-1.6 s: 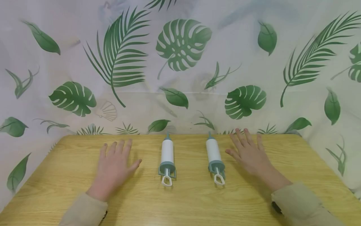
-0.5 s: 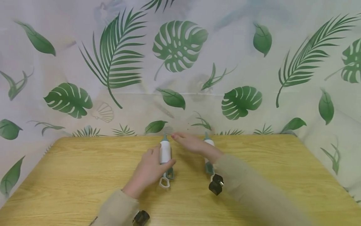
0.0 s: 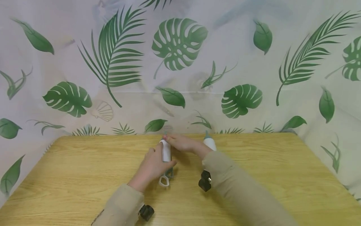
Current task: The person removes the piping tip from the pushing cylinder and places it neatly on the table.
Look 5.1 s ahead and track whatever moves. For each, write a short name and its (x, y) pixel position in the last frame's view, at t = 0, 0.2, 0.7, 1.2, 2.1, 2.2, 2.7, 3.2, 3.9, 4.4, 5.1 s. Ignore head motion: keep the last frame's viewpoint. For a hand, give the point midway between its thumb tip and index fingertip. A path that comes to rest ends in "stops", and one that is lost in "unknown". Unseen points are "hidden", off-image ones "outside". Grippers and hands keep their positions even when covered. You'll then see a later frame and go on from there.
white piping cylinder with teal plunger cap: (166, 156) (167, 156) (169, 159) (176, 171) (181, 194) (181, 195) (182, 197) (183, 196) (182, 198) stops
teal piping tip: hidden hidden hidden hidden (214, 188) (214, 190) (217, 192) (219, 195) (217, 197) stops
teal screw ring: (170, 141) (172, 142) (177, 145) (193, 161) (206, 191) (206, 192) (207, 196) (208, 196) (206, 196) stops
left hand: (174, 148) (174, 151) (175, 156) (180, 168) (188, 190) (188, 190) (190, 190) (191, 190) (189, 191) stops
right hand: (171, 134) (173, 135) (184, 144) (195, 158) (205, 182) (205, 183) (208, 190) stops

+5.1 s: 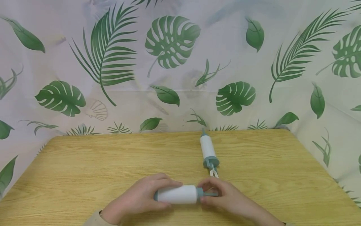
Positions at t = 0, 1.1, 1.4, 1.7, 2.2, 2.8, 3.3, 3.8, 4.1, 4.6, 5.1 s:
white piping cylinder with teal plunger cap: (175, 195) (174, 196) (173, 195) (173, 196) (172, 197) (179, 207) stops
teal piping tip: (210, 195) (211, 195) (211, 195) (212, 192) (212, 192) (211, 193) (210, 193) (206, 189) (207, 188) (197, 187) (209, 189)
teal screw ring: (200, 195) (200, 195) (201, 193) (202, 192) (202, 191) (201, 191) (200, 191) (197, 188) (199, 189) (202, 187) (205, 187)
left hand: (183, 188) (183, 188) (182, 188) (181, 189) (179, 189) (194, 185) (204, 188) (201, 184) (205, 185) (206, 183) (206, 181)
right hand: (203, 186) (203, 186) (204, 186) (205, 182) (205, 182) (204, 184) (204, 184) (209, 183) (209, 182) (208, 178) (209, 181)

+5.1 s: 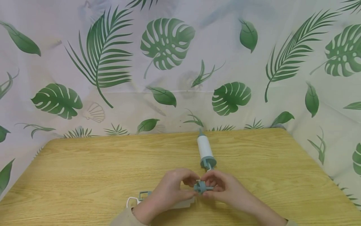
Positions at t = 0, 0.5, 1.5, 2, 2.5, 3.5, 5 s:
white piping cylinder with teal plunger cap: (205, 149) (205, 149) (205, 149) (205, 149) (205, 149) (206, 148) (179, 154)
teal piping tip: (205, 188) (204, 191) (210, 197) stops
teal screw ring: (202, 187) (215, 187) (228, 196) stops
teal screw ring: (202, 135) (202, 135) (202, 135) (202, 135) (202, 135) hidden (197, 150)
left hand: (203, 181) (204, 184) (207, 191) (210, 185) (213, 164) (212, 158) (178, 153)
right hand: (206, 180) (218, 182) (229, 193) (227, 184) (214, 142) (205, 129) (199, 143)

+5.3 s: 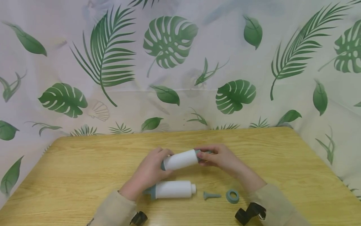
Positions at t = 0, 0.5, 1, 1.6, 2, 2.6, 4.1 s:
teal piping tip: (208, 153) (209, 155) (210, 155) (210, 161) (210, 159) stops
right hand: (201, 149) (200, 152) (202, 151) (202, 155) (203, 156) (203, 155) (206, 156)

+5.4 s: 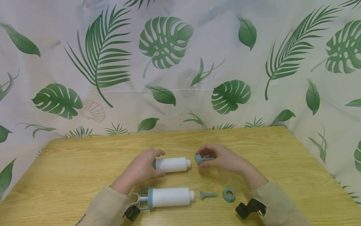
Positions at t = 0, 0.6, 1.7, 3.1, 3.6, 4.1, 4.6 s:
white piping cylinder with teal plunger cap: (170, 165) (170, 156) stops
teal piping tip: (208, 159) (204, 159) (195, 160) (188, 161) stops
teal screw ring: (199, 159) (195, 160) (187, 158) (193, 162) (194, 162) (194, 160) (196, 158)
left hand: (172, 160) (182, 153) (191, 156) (196, 159) (196, 159) (195, 157) (191, 155)

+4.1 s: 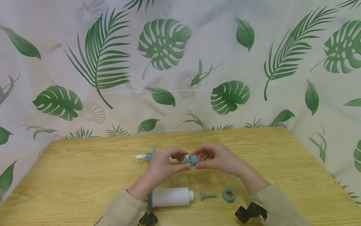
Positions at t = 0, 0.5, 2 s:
teal piping tip: (187, 161) (187, 159) (201, 152)
teal screw ring: (193, 160) (196, 159) (216, 156)
left hand: (194, 157) (190, 156) (203, 150)
right hand: (198, 157) (200, 155) (219, 153)

